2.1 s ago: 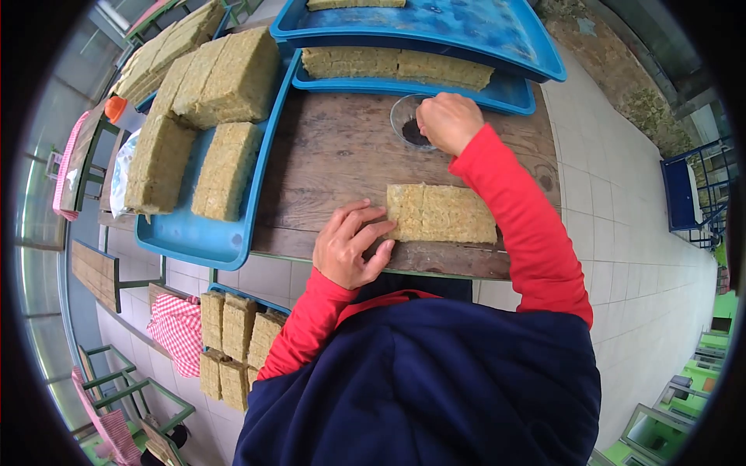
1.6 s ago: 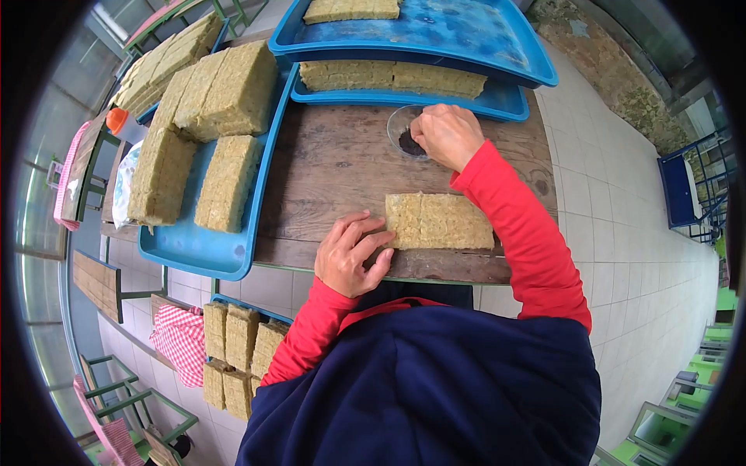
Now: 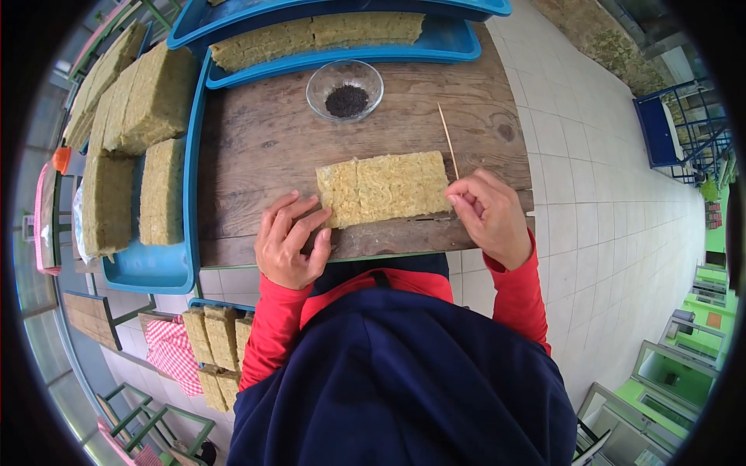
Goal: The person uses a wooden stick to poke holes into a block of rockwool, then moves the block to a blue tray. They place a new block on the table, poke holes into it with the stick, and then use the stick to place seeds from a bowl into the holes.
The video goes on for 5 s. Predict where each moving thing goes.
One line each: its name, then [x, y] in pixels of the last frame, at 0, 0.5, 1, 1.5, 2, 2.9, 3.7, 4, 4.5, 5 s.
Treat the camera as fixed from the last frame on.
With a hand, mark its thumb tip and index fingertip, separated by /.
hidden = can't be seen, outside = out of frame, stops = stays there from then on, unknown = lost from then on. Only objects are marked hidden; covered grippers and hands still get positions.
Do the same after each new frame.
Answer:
thin wooden stick: [450, 144] [450, 144] [450, 144] [450, 144] [450, 144] [450, 144] [458, 133] [470, 121] [493, 149] [489, 165]
right hand: [454, 196]/[454, 194] [450, 193]/[449, 192] [449, 182]/[447, 179] [439, 174]/[438, 172] [444, 165]/[443, 161] [429, 195]/[432, 192] [482, 178]/[483, 173] [474, 175]/[469, 159] [447, 155]/[441, 147] [449, 176]/[444, 168]

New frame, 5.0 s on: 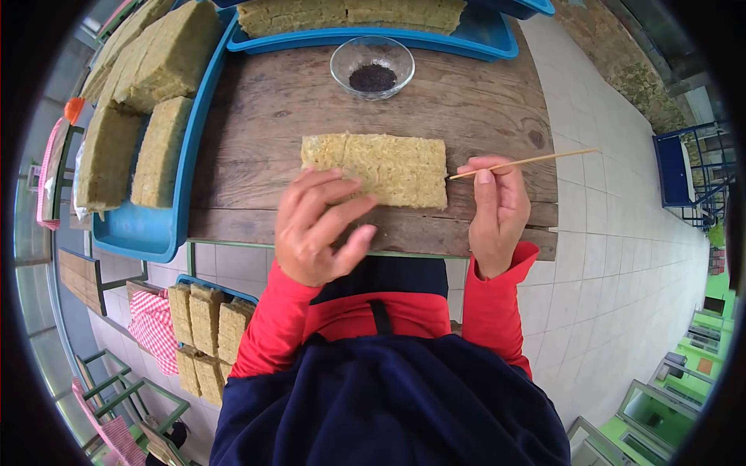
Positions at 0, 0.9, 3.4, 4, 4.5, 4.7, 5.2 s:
thin wooden stick: [523, 162] [514, 162] [492, 170] [479, 149] [474, 152] [469, 154] [468, 167]
left hand: [365, 226]/[364, 199] [301, 198]/[299, 188] unknown
right hand: [477, 171]/[472, 162] [462, 175]/[458, 164] [440, 185]/[437, 178] [429, 169]/[425, 160] [424, 170]/[421, 164] [421, 173]/[417, 164] [413, 183]/[408, 176]

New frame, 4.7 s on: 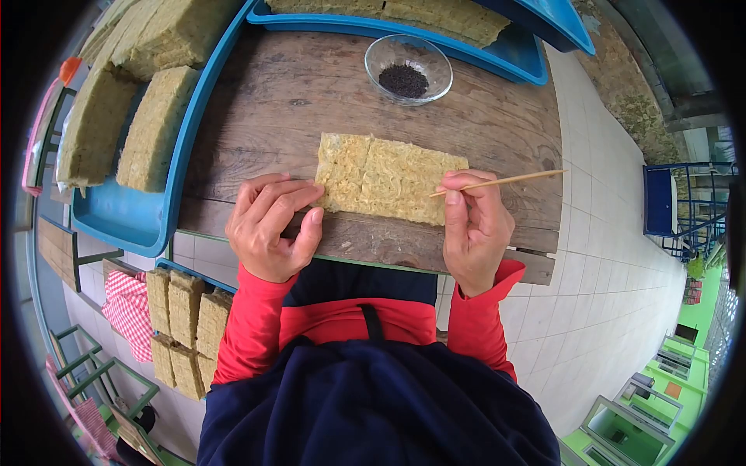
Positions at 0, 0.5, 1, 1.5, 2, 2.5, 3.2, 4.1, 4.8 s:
thin wooden stick: [499, 182] [500, 197] [488, 195] [494, 185] [475, 178] [466, 177] [469, 190] [456, 195] [464, 168]
left hand: [317, 204]/[314, 190] [317, 205]/[315, 189] [319, 205]/[314, 190] [319, 215]/[319, 201] [320, 218]/[320, 204] unknown
right hand: [447, 192]/[445, 183] [439, 202]/[437, 195] [431, 202]/[428, 196] [430, 193]/[428, 183] [416, 186]/[415, 179] [413, 188]/[409, 182] [407, 203]/[403, 197] [399, 205]/[395, 199] [396, 181]/[389, 173]

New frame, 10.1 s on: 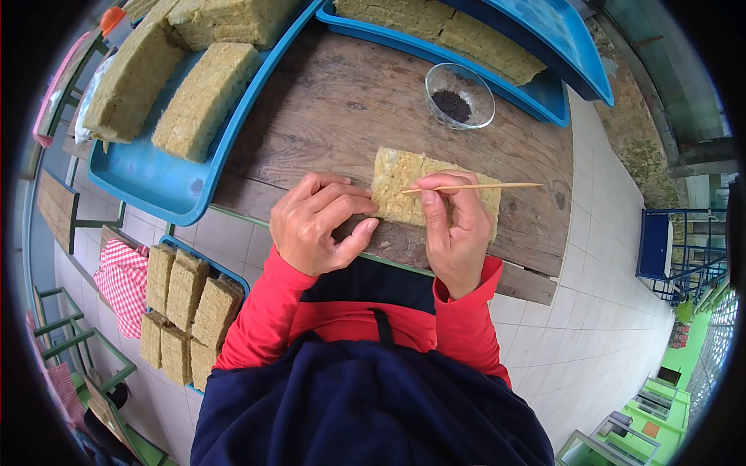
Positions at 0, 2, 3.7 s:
thin wooden stick: [472, 186] [491, 179] [467, 207]
left hand: [366, 220]/[367, 205] [371, 235]/[372, 216] unknown
right hand: [422, 190]/[421, 183] [445, 181]/[441, 175] [413, 210]/[408, 204]

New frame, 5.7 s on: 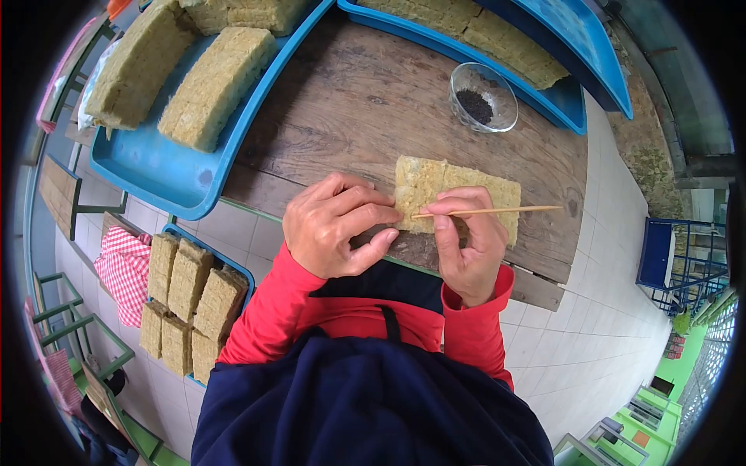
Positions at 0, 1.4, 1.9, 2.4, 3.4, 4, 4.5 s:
thin wooden stick: [487, 211] [500, 204] [551, 210] [559, 220] [555, 207] [553, 207] [552, 163]
right hand: [434, 214]/[430, 205] [447, 201]/[447, 194] [507, 201]/[505, 193] [535, 216]/[530, 207] [521, 203]/[518, 198] [518, 202]/[514, 197] [539, 206]/[546, 184]

